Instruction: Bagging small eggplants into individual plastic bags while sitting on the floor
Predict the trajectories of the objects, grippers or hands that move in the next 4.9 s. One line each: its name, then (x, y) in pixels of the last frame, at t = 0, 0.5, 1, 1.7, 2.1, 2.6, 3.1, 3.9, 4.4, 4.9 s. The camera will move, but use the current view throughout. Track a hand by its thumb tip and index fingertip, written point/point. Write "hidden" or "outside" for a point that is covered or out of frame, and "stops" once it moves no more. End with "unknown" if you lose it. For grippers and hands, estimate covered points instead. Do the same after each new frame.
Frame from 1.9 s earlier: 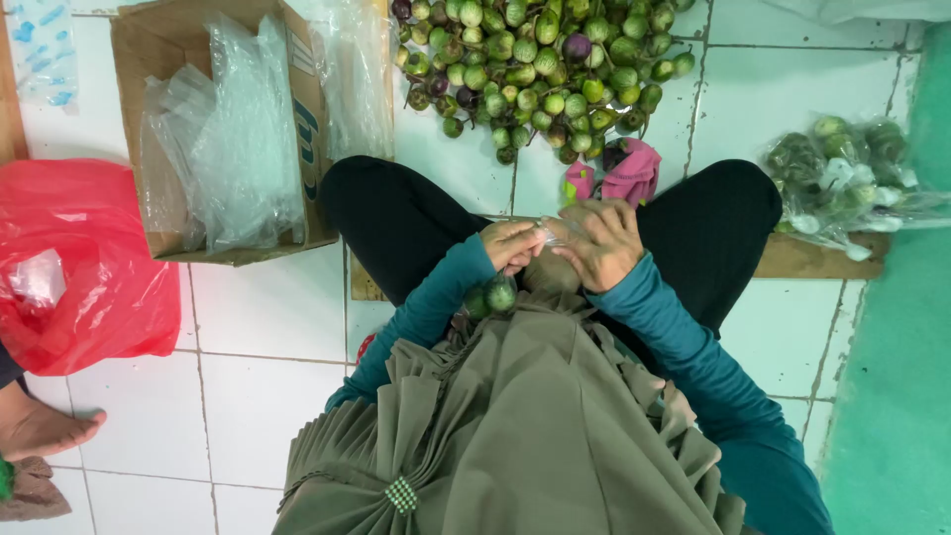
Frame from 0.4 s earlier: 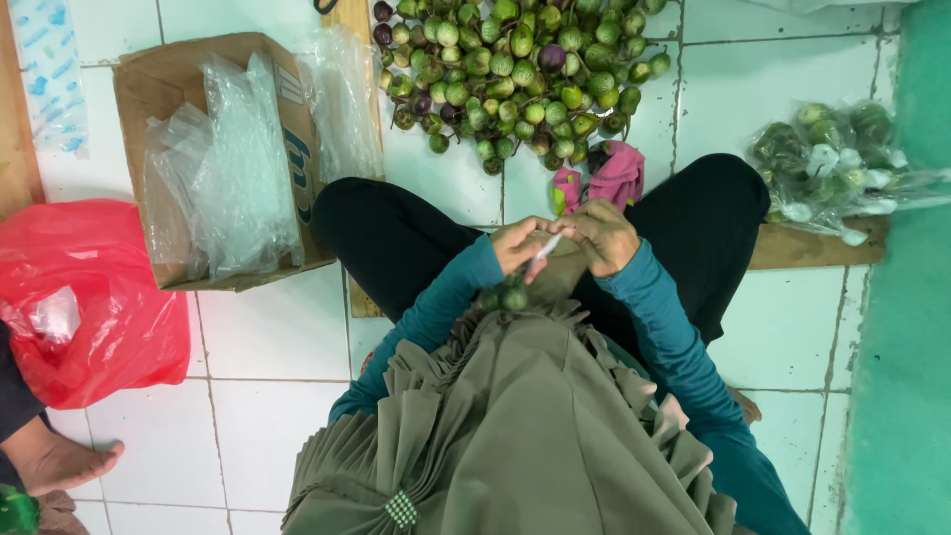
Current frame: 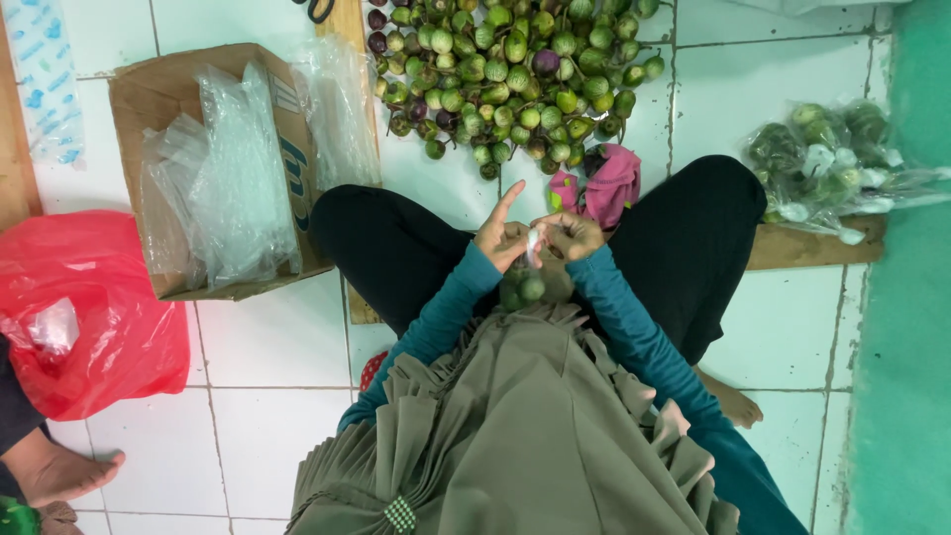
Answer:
small clear bag filled with eggplants: (522, 282) (528, 270) (528, 267) (525, 267) (523, 264) (535, 273) (642, 234) (782, 179) (803, 200) (803, 200)
left hand: (534, 232)/(522, 184) (520, 230)/(516, 228) (521, 233)/(515, 230) (524, 231)/(521, 228) (524, 236)/(526, 231) (525, 246)/(534, 229) (608, 233)/(631, 214) (714, 214)/(737, 206) (712, 215)/(736, 204) (576, 247)/(593, 234)
right hand: (543, 226)/(539, 225) (523, 236)/(528, 229) (526, 232)/(527, 226) (526, 231)/(541, 192) (523, 236)/(528, 206) (540, 233)/(544, 226) (633, 212)/(634, 199) (770, 194)/(774, 184) (755, 205)/(754, 181) (657, 187)/(654, 172)

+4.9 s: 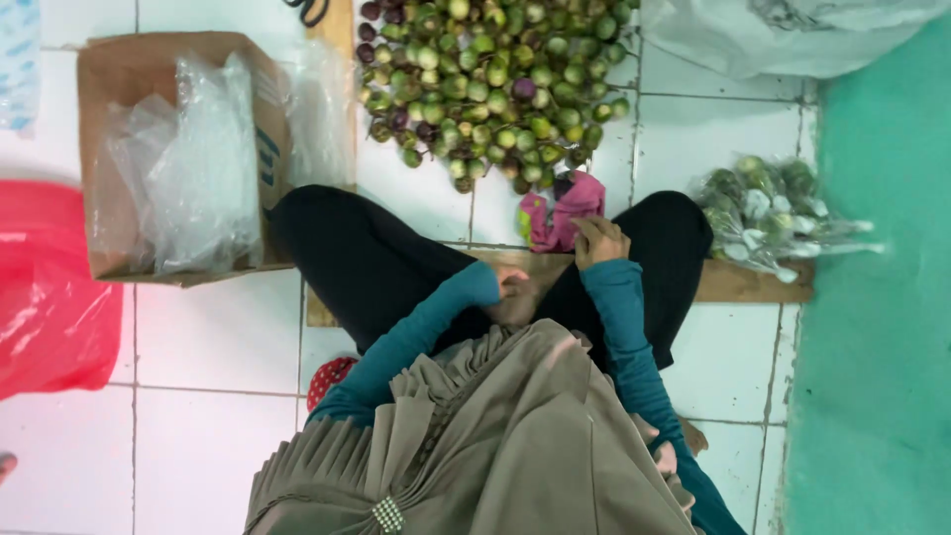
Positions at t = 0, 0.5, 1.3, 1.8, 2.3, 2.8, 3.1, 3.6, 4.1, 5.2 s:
pink patterned cloth: (563, 211) (543, 244) (528, 251) (519, 254) (535, 241) (533, 242) (528, 245) (492, 242) (484, 247) (497, 254)
empty clear plastic bag: hidden hidden (328, 154) (405, 243) (386, 234) stops
small round green eggplant: hidden hidden hidden hidden hidden (448, 140) (500, 220) (493, 268) (493, 274) (475, 272)
left hand: (509, 288)/(525, 277) (384, 213)/(379, 196) (316, 178)/(314, 182) (399, 250)/(365, 227) (459, 151)/(451, 138) (463, 147)/(456, 131) (497, 208)/(498, 208) (497, 247)/(498, 244) (494, 249)/(496, 247) (485, 278)/(464, 239)
right hand: (577, 234)/(574, 221) (568, 218)/(565, 205) (547, 245)/(554, 239) (540, 237)/(547, 232) (589, 218)/(582, 215) (587, 218)/(566, 215) (584, 222)/(568, 214) (491, 245)/(485, 232) (490, 249)/(476, 236) (506, 253)/(510, 250)

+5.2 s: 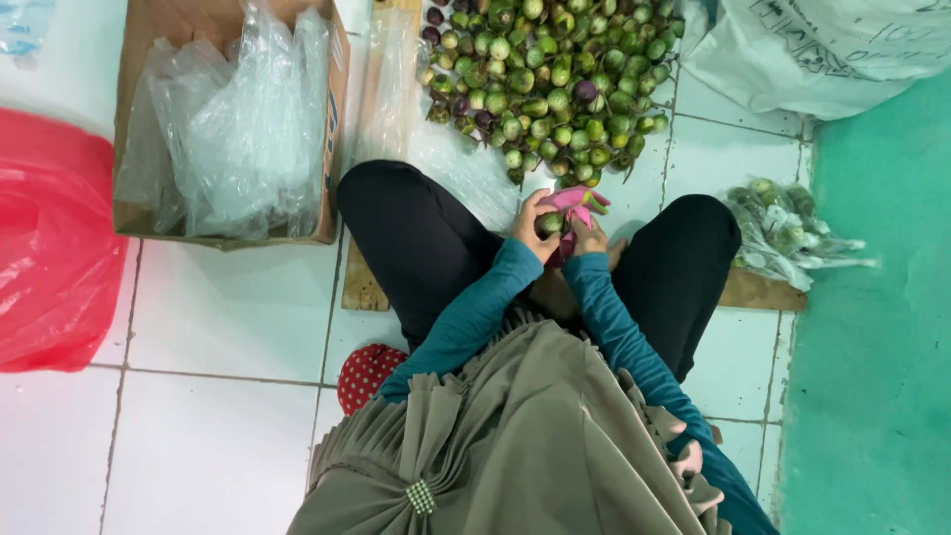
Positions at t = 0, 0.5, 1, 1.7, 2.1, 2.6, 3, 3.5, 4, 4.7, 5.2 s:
pink patterned cloth: (572, 210) (568, 214) (548, 210) (557, 199) (562, 197) (561, 195) (564, 198) (561, 199) (551, 202) (556, 221) (561, 219)
small round green eggplant: (550, 223) (546, 225) (536, 222) (522, 218) (526, 211) (532, 203) (536, 196) (535, 198) (511, 202) (519, 199) (496, 194)
left hand: (557, 231)/(548, 187) (555, 235)/(553, 196) (527, 234)/(518, 189) (535, 221)/(516, 170) (540, 208)/(530, 150) (539, 211)/(528, 159) (540, 206)/(511, 162) (543, 208)/(530, 178) (514, 205)/(517, 189) (540, 198)/(534, 190) (529, 211)/(515, 199)
right hand: (575, 211)/(577, 209) (561, 204)/(568, 207) (518, 217)/(516, 200) (524, 197)/(527, 188) (528, 195)/(531, 185) (528, 195)/(534, 182) (550, 185)/(553, 180) (562, 189)/(568, 179) (565, 190)/(564, 183) (550, 208)/(546, 180) (571, 204)/(567, 196)

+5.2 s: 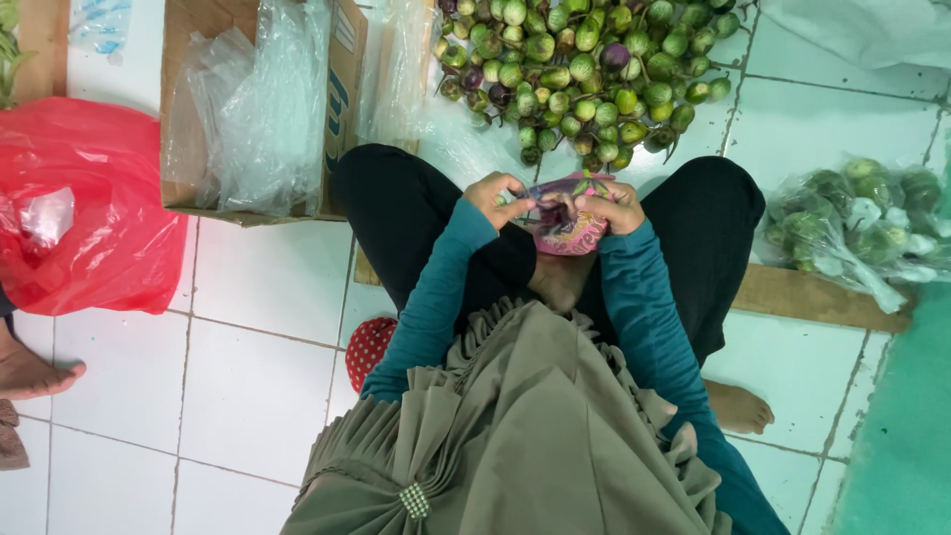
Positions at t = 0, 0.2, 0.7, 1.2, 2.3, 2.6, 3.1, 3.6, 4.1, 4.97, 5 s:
pink patterned cloth: (565, 214) (542, 198) (538, 231) (542, 226) (551, 229) (551, 227) (552, 228) (552, 228) (546, 232) (550, 225) (550, 224)
small round green eggplant: (499, 183) (492, 181) (501, 194) (510, 209) (511, 217) (504, 215) (503, 217) (502, 218) (503, 216) hidden hidden
left hand: (532, 203)/(521, 189) (509, 172)/(509, 167) (534, 199)/(541, 188) (538, 209)/(541, 192) (545, 212)/(540, 209) (537, 212)/(534, 209) (547, 216)/(543, 214) (537, 212)/(530, 212) stops
right hand: (572, 199)/(570, 189) (526, 250)/(523, 226) (553, 206)/(558, 219) (548, 208)/(539, 204) (575, 191)/(571, 191) (573, 197)/(570, 194) (571, 197)/(566, 194) (571, 201)/(567, 198) (551, 212)/(552, 208) (564, 207)/(577, 180) (564, 207)/(577, 180)

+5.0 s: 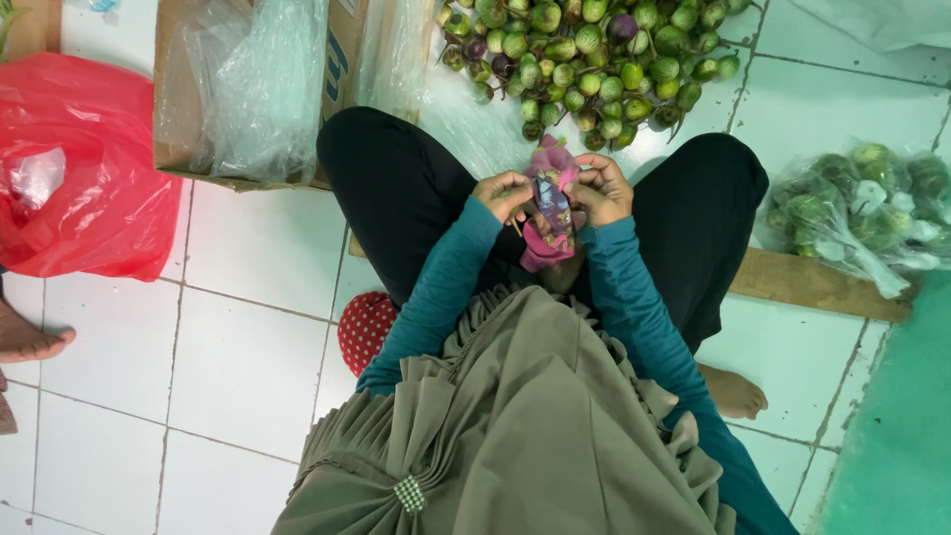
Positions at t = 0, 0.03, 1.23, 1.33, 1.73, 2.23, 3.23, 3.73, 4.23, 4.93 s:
pink patterned cloth: (550, 204) (550, 203) (550, 201) (551, 200) (544, 196) (549, 178) (549, 222) (595, 191) (585, 188) (566, 194)
small round green eggplant: hidden hidden hidden hidden hidden hidden hidden (524, 167) (534, 139) (523, 155)
left hand: (532, 192)/(532, 189) (531, 191)/(532, 189) (534, 189)/(534, 197) (533, 186)/(530, 191) (528, 193)/(533, 188) (543, 215)/(548, 199) (530, 191)/(521, 198) (547, 135)/(544, 135) (546, 150)/(532, 119) (525, 169)/(527, 130)
right hand: (565, 186)/(579, 158) (565, 186)/(579, 159) (594, 176)/(591, 177) (594, 175)/(593, 177) (575, 185)/(576, 185) (564, 211)/(573, 203) (557, 242)/(566, 242) (670, 152)/(647, 157) (590, 143)/(592, 146) (531, 197)/(533, 182)

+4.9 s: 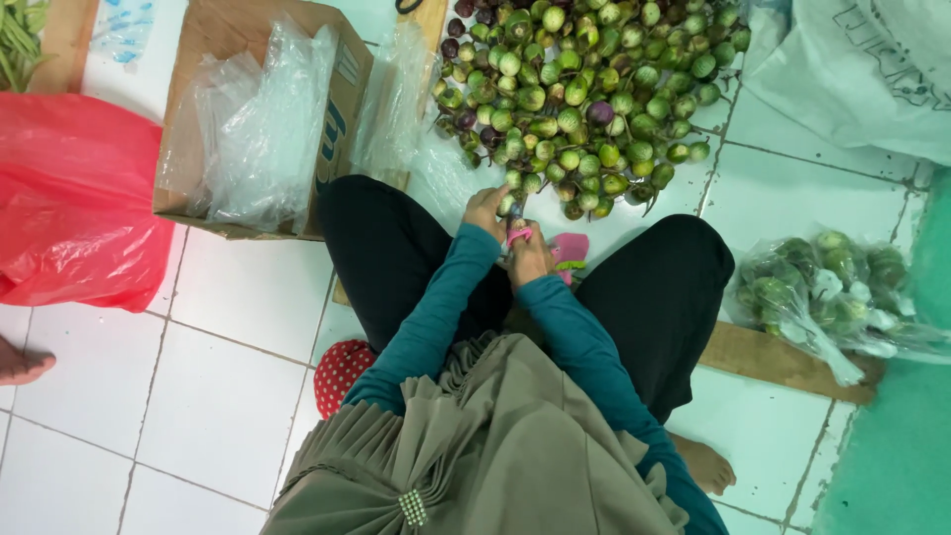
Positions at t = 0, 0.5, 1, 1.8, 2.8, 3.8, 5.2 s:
left hand: (508, 218)/(510, 182) (510, 215)/(500, 202) (496, 224)/(492, 198) (513, 236)/(515, 181) (515, 218)/(506, 188) (514, 208)/(510, 186) (516, 211)/(516, 193)
right hand: (511, 247)/(514, 233) (508, 245)/(513, 232) (522, 235)/(523, 231) (521, 233)/(522, 226) (531, 229)/(531, 226) (534, 242)/(531, 235) (540, 234)/(539, 228)

